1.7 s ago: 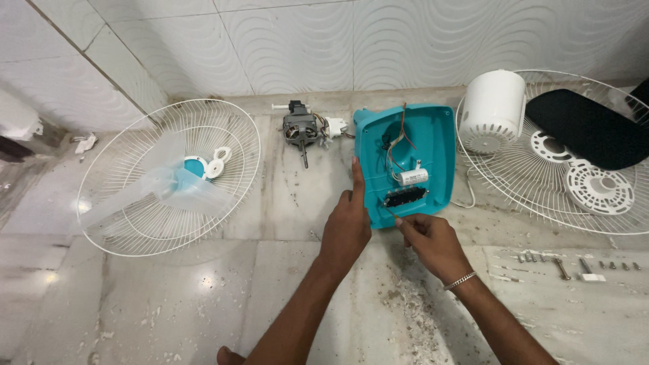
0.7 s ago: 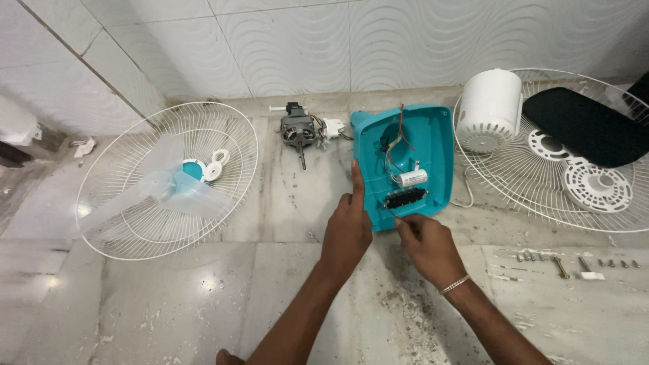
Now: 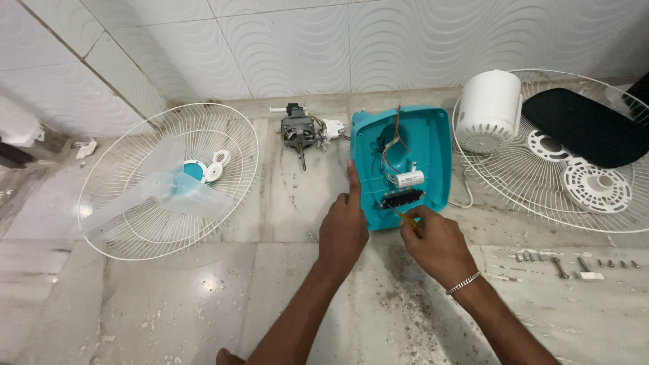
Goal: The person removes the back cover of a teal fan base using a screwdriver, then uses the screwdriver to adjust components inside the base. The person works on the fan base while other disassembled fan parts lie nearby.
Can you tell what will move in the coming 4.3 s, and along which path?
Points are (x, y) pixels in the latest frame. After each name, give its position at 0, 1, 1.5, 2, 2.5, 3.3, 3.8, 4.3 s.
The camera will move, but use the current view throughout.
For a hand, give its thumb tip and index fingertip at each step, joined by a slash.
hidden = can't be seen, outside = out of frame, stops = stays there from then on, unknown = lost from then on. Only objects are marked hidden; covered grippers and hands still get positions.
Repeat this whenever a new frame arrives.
right hand: (403, 224)/(410, 218) (397, 222)/(398, 235) (396, 220)/(398, 229) (400, 223)/(406, 215) (401, 223)/(406, 223) (403, 218)/(407, 219) (402, 215)/(401, 232) (400, 214)/(396, 232)

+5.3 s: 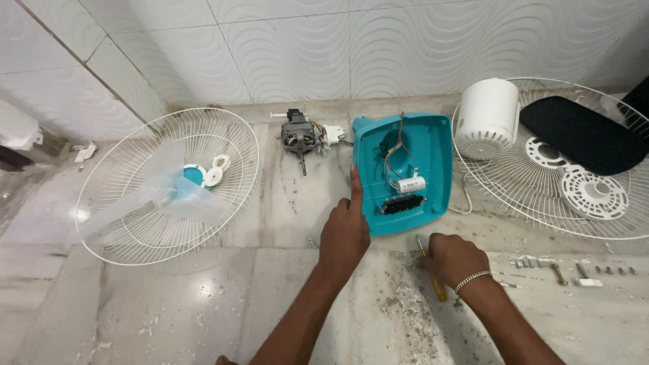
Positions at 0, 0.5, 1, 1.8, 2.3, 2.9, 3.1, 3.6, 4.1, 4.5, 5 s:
yellow-handled screwdriver: (431, 269) hidden hidden (424, 290) (424, 290) (418, 263) (412, 238) (396, 232) (396, 233) (397, 235) (395, 229)
right hand: (420, 263)/(435, 258) (385, 229)/(394, 220) (379, 214)/(386, 211) (383, 223)/(383, 212) (391, 228)/(401, 221) (414, 265)/(423, 261) (415, 248)/(416, 243) (398, 239)/(402, 235) (394, 240)/(399, 233) (395, 237)/(397, 234) (399, 232)/(402, 231)

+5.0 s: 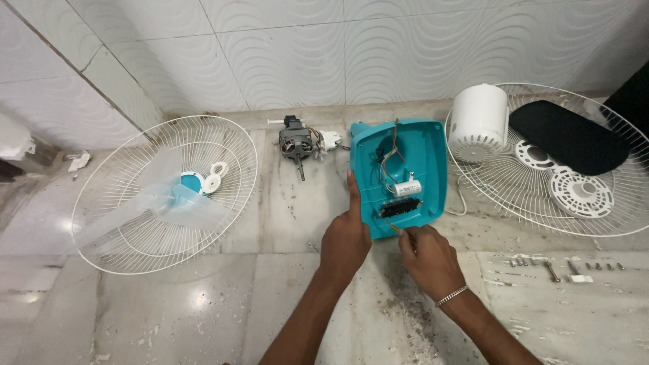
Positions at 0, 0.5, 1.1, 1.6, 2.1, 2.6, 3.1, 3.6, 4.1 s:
yellow-handled screwdriver: (399, 232) (399, 237) (424, 245) (414, 276) stops
small metal screw: (379, 214) (381, 212) (380, 213) (380, 213) hidden hidden hidden hidden (414, 233)
right hand: (401, 234)/(402, 234) (393, 240)/(400, 239) (422, 253)/(434, 244) (417, 265)/(433, 256) (388, 222)/(394, 223) (385, 212)/(384, 223) (413, 226)/(419, 225) (395, 222)/(400, 223) (415, 234)/(414, 236)

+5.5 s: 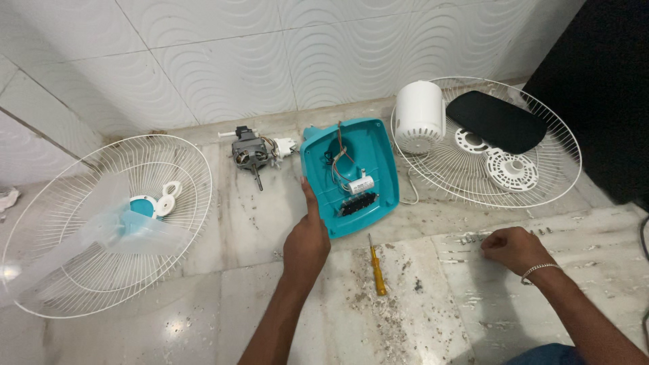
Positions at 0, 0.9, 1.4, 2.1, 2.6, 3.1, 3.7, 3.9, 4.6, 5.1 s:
yellow-handled screwdriver: (376, 266) (376, 266) (376, 266) (380, 263) (389, 232) (390, 224) (391, 220) (392, 222) stops
left hand: (317, 225)/(298, 182) (317, 226)/(298, 181) (316, 227)/(299, 181) (310, 224)/(292, 179) (306, 223)/(287, 178) (306, 225)/(287, 178) (304, 210)/(300, 178) (306, 215)/(316, 191) (327, 217)/(328, 208) (331, 220)/(321, 198)
right hand: (485, 255)/(487, 249) (486, 253)/(491, 250) (447, 240)/(455, 238) (369, 268)/(386, 260) (390, 239)/(392, 237) (393, 230)/(394, 226) (394, 229)/(397, 225) (394, 228)/(396, 226) (398, 224)/(402, 217) (395, 226)/(399, 220)

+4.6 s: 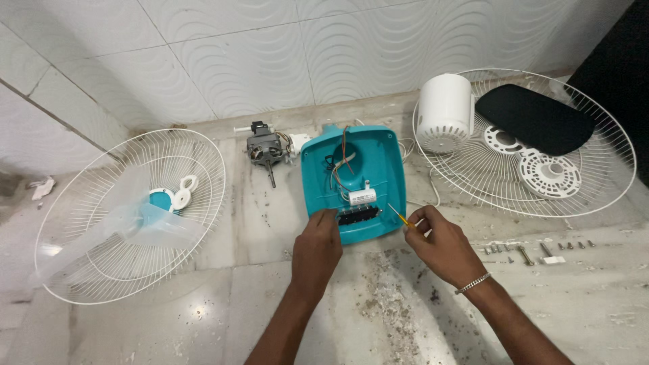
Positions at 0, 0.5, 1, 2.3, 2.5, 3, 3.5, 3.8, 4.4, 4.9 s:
yellow-handled screwdriver: (406, 222) (406, 227) (403, 231) (405, 233) (401, 228) (395, 230) (396, 231) (394, 231) (395, 225) (397, 226)
right hand: (408, 232)/(413, 224) (405, 234)/(410, 227) (402, 238)/(406, 232) (395, 235)/(403, 226) (401, 233)/(399, 234) (394, 235)/(386, 235) (393, 236)/(391, 226) (392, 233)/(386, 233) (402, 228)/(392, 232) (401, 230)/(390, 232)

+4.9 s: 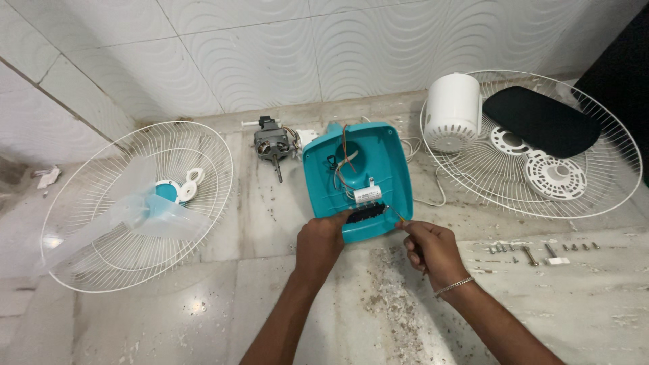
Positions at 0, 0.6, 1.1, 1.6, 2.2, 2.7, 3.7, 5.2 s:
left hand: (334, 225)/(351, 209) (335, 226)/(351, 209) (337, 224)/(352, 210) (338, 224)/(353, 210) (344, 202)/(340, 201) (348, 215)/(330, 202) (348, 218)/(322, 192) (344, 221)/(313, 185)
right hand: (409, 226)/(397, 228) (406, 228)/(394, 231) (396, 225)/(392, 235) (399, 227)/(399, 219) (406, 221)/(407, 218) (406, 220)/(406, 218) (405, 224)/(400, 229) (404, 227)/(397, 233)

